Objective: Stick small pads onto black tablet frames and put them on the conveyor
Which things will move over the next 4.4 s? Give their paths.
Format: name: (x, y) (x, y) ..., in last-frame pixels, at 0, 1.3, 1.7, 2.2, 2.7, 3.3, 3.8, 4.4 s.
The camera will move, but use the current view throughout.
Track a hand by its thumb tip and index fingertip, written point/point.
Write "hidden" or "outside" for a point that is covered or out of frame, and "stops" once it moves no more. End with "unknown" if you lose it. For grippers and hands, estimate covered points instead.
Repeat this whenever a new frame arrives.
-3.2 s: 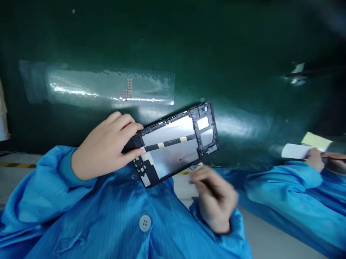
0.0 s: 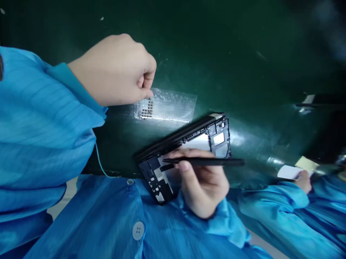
black tweezers: (204, 161) (191, 77) (224, 162) (210, 166) (193, 83) (265, 107) (250, 144) (188, 78)
left hand: (143, 93)/(135, 89) (164, 84)/(136, 87) (145, 94)/(134, 89) (159, 83)/(133, 84) (171, 88)/(135, 86) (162, 86)/(135, 85) unknown
right hand: (183, 157)/(189, 148) (156, 97)/(159, 88) (191, 156)/(198, 149) (178, 161)/(182, 156) (160, 102)/(162, 94) (220, 111)/(217, 106) (214, 137)/(219, 133) (153, 103)/(159, 93)

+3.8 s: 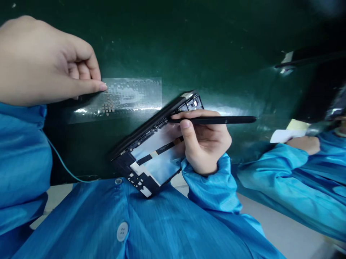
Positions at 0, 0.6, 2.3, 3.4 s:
black tweezers: (212, 120) (128, 63) (147, 71) (250, 144)
black tablet frame: (161, 145) (161, 145) (161, 145) (169, 142)
right hand: (180, 121)/(182, 115) (101, 98)/(107, 86) (115, 107)/(119, 101) (221, 146)/(222, 140)

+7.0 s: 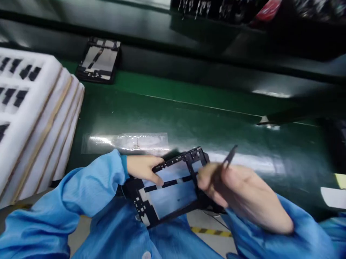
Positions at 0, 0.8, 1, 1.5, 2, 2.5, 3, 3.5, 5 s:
black tweezers: (223, 169) (154, 134) (152, 135) (161, 137) (157, 172) (158, 171) (152, 137) (152, 138) (159, 185)
black tablet frame: (187, 154) (159, 182) stops
right hand: (215, 166)/(197, 185) (141, 143)/(143, 140) (141, 144)/(142, 141) (150, 146)/(151, 143) (146, 175)/(144, 169) (147, 173)/(145, 164) (140, 145)/(144, 141) (140, 145)/(144, 142) (150, 178)/(142, 170)

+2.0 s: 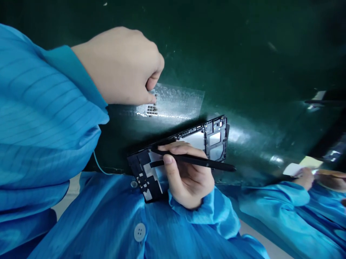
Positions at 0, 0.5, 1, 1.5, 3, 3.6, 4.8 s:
black tweezers: (195, 160) (198, 160) (202, 91) (204, 95) (197, 181) (201, 91) (252, 144)
left hand: (150, 99)/(137, 86) (150, 99)/(138, 87) (151, 94)/(139, 88) (151, 93)/(140, 87) (151, 99)/(137, 87) (150, 99)/(140, 87) (145, 92)/(128, 82)
right hand: (166, 157)/(170, 152) (167, 154)/(172, 145) (167, 107)/(171, 98) (169, 108)/(173, 102) (170, 160)/(167, 154) (165, 112)/(170, 101) (209, 138)/(218, 130)

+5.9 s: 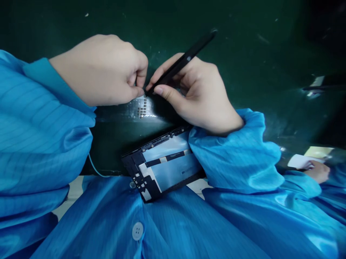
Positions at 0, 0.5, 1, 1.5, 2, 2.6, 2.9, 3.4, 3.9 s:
black tweezers: (181, 63) (249, 127) (206, 80) (180, 71) (269, 172) (257, 179) (233, 200) outside outside
black tablet frame: (169, 160) (169, 160) (169, 160) (169, 160) (184, 154) (183, 150) (196, 157) hidden outside
left hand: (134, 89)/(128, 87) (152, 85)/(124, 85) (137, 88)/(126, 86) (136, 89)/(127, 84) (166, 161)/(149, 141) (163, 164)/(147, 135) (176, 169)/(178, 130) unknown
right hand: (146, 91)/(151, 83) (211, 126)/(213, 123) (161, 106)/(167, 98) (140, 98)/(150, 85) (241, 168)/(247, 164) (222, 168)/(232, 166) (214, 191)/(210, 194) unknown

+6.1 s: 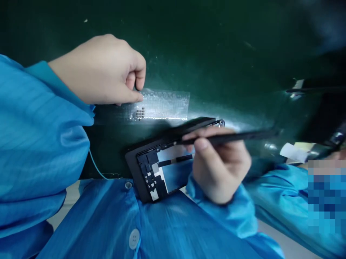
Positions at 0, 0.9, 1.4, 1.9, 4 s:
black tweezers: (227, 137) (181, 87) (182, 85) (211, 156) (279, 127)
left hand: (147, 67)/(128, 85) (151, 96)/(131, 90) (143, 98)/(135, 90) (156, 97)/(126, 86) (136, 100)/(125, 83)
right hand: (192, 136)/(195, 130) (147, 108)/(152, 98) (155, 104)/(159, 98) (176, 150)/(184, 144) (218, 124)/(222, 118)

